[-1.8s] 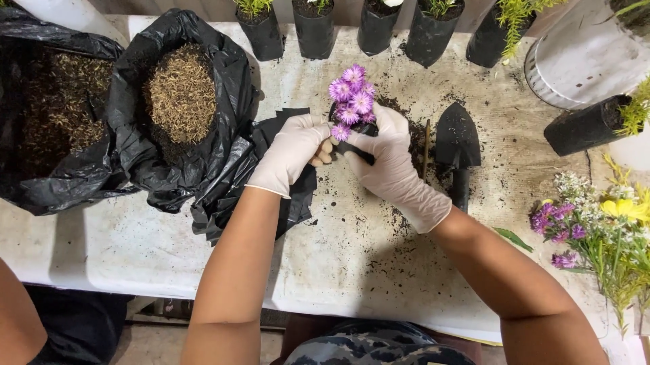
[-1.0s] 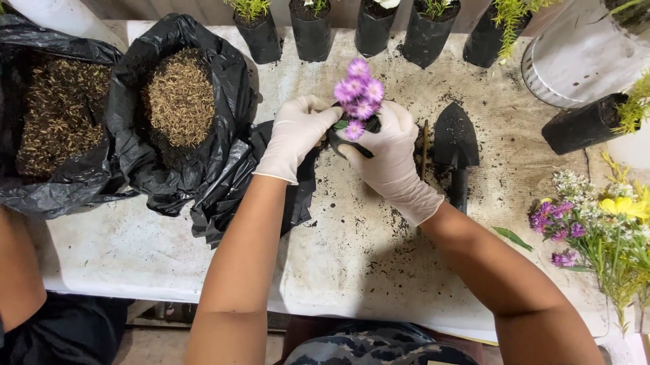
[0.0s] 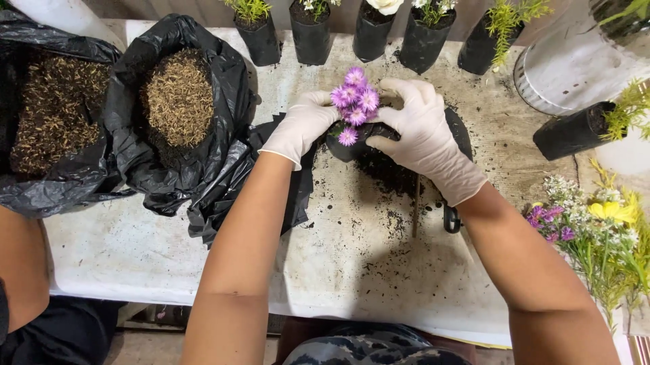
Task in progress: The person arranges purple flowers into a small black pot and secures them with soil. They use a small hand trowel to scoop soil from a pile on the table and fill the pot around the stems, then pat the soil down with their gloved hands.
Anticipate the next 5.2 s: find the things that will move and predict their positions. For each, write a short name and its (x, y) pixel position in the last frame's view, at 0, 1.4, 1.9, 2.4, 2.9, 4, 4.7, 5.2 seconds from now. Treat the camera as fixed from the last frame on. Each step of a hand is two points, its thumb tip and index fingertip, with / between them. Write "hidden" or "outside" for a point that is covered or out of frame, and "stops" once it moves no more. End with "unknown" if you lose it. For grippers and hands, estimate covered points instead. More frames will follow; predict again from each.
black hand trowel: (459, 147) (459, 147) (459, 147) (516, 148) (504, 133) (459, 98) (478, 117) (472, 140)
left hand: (353, 110)/(353, 102) (343, 144)/(342, 144) (321, 145)/(328, 128) (369, 157)/(342, 109) (373, 143)/(337, 91) (336, 120)/(336, 93) (312, 107)/(335, 89) (304, 116)/(333, 96)
right hand: (371, 140)/(383, 120) (356, 143)/(367, 141) (426, 139)/(409, 145) (514, 160)/(518, 139) (522, 141)/(529, 128) (489, 95)/(492, 85) (495, 124)/(508, 112) (497, 144)/(505, 136)

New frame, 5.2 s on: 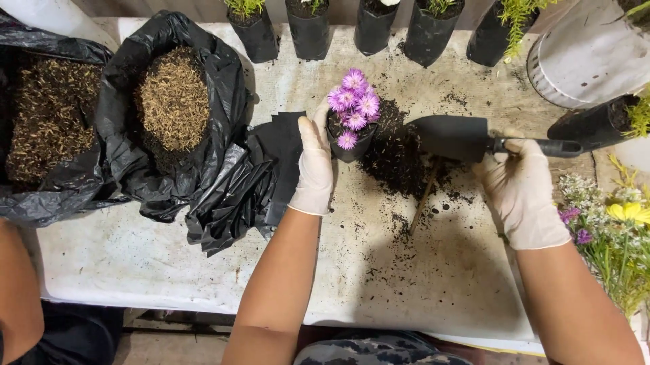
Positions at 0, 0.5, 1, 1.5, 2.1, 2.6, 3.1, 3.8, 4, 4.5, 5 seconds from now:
black hand trowel: (479, 141) (452, 86) (452, 83) (460, 118) (415, 59) (436, 46) (504, 164) (487, 143) (472, 130) (458, 96) (475, 94)
left hand: (300, 118)/(332, 94) (302, 118)/(330, 92) (300, 119)/(329, 97) (301, 118)/(331, 95) (295, 118)/(331, 96) (297, 119)/(337, 88) (303, 124)/(335, 93) (357, 151)/(336, 92) (349, 140)/(335, 95) (348, 135)/(338, 101) (359, 147)/(333, 87)
right hand: (507, 143)/(515, 134) (481, 83)/(484, 70) (469, 86)/(478, 70) (484, 120)/(488, 107) (443, 52)/(441, 42) (458, 38)/(468, 22) (518, 145)/(524, 139) (517, 139)/(519, 130) (501, 123)/(504, 113) (470, 75)/(473, 80) (492, 77)/(490, 74)

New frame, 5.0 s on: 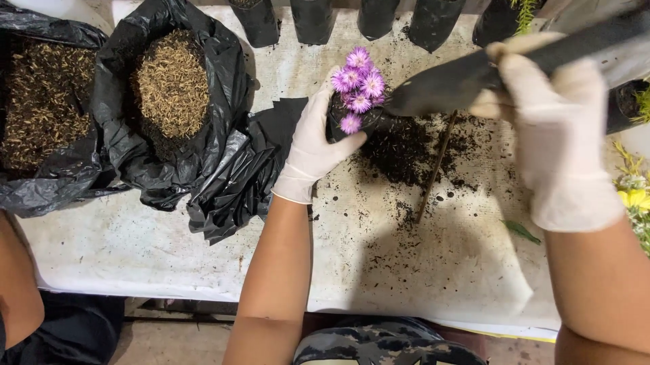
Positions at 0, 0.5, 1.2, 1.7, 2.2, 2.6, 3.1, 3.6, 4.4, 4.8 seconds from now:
black hand trowel: (487, 75) (479, 177) (485, 168) (502, 161) (473, 143) (442, 116) (497, 143) (475, 163) (471, 95) (466, 93)
left hand: (364, 133)/(337, 71) (367, 142)/(333, 83) (362, 149)/(344, 90) (376, 142)/(340, 86) (377, 135)/(339, 91) (336, 93)/(345, 84) (377, 146)/(341, 74) (358, 118)/(349, 78) (348, 95)/(366, 80) (353, 90)/(366, 74)
right hand: (505, 58)/(504, 54) (503, 173)/(510, 173) (512, 176)/(521, 164) (534, 165)/(543, 154) (496, 139)/(501, 132) (434, 116)/(443, 101) (498, 149)/(502, 148) (482, 179)/(499, 177) (486, 111)/(505, 99) (470, 111)/(483, 110)

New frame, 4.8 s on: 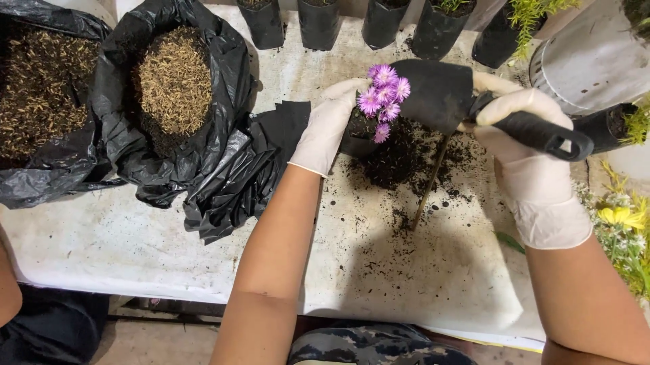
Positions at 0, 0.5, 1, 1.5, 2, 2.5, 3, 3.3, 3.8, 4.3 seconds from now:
small black pot with purple flowers: (368, 121) (365, 114) (319, 69) (356, 111) (359, 105) (360, 113) (367, 111) (367, 111) (368, 110) (358, 107)
black hand trowel: (470, 105) (505, 128) (406, 215) (458, 173) (508, 192) (485, 190) (476, 157) (468, 132) (484, 131) (478, 225)
left hand: (356, 96)/(370, 81) (378, 155)/(352, 89) (348, 106)/(318, 52) (367, 148)/(347, 98) (378, 137)/(349, 91) (372, 152)/(340, 76) (374, 143)/(344, 94) (380, 134)/(343, 94) (382, 145)/(346, 90) (380, 141)/(340, 89)
right hand: (473, 123)/(486, 123) (512, 149)/(534, 142) (414, 238)/(414, 244) (468, 182)/(471, 187) (536, 200)/(544, 197) (503, 209)/(520, 203) (495, 169)/(512, 158) (479, 137)/(488, 132) (497, 132)/(506, 124) (494, 239)/(505, 237)

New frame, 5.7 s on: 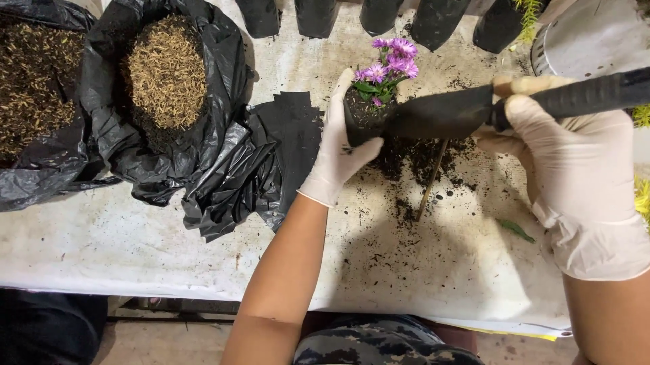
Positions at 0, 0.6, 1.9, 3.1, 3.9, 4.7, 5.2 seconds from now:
black hand trowel: (487, 108) (500, 108) (475, 145) (475, 189) (459, 155) (471, 153) (481, 156)
left hand: (375, 136)/(346, 74) (366, 121)/(347, 78) (358, 112)/(339, 83) (374, 146)/(359, 97) (344, 125)/(337, 87) (358, 125)/(335, 88) (399, 130)/(341, 99)
right hand: (510, 98)/(513, 102) (511, 104)/(527, 101) (466, 156)/(479, 153) (485, 199)/(500, 198) (453, 162)/(470, 158) (474, 159)/(489, 165) (482, 169)/(505, 172)

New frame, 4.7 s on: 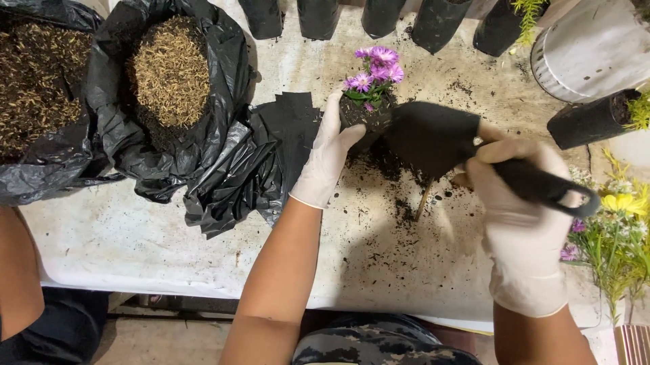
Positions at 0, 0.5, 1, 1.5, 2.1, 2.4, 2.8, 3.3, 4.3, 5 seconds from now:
black hand trowel: (470, 152) (481, 156) (504, 142) (495, 112) (497, 107) (513, 128) (501, 129) (471, 150) (484, 126) (471, 149)
left hand: (360, 124)/(337, 88) (400, 130)/(343, 99) (372, 144)/(359, 78) (380, 101)/(377, 58) (377, 105)/(377, 68) (374, 111)/(371, 91) (381, 107)/(385, 73) (408, 101)/(408, 69) (392, 96)/(395, 62) (343, 112)/(345, 86)
right hand: (474, 158)/(488, 163) (482, 170)/(505, 172) (524, 158)/(543, 164) (505, 120)/(528, 120) (483, 117)/(497, 124) (501, 137)/(522, 138) (500, 139)/(518, 136) (479, 156)/(497, 153) (477, 141)/(500, 142) (487, 154)/(500, 158)

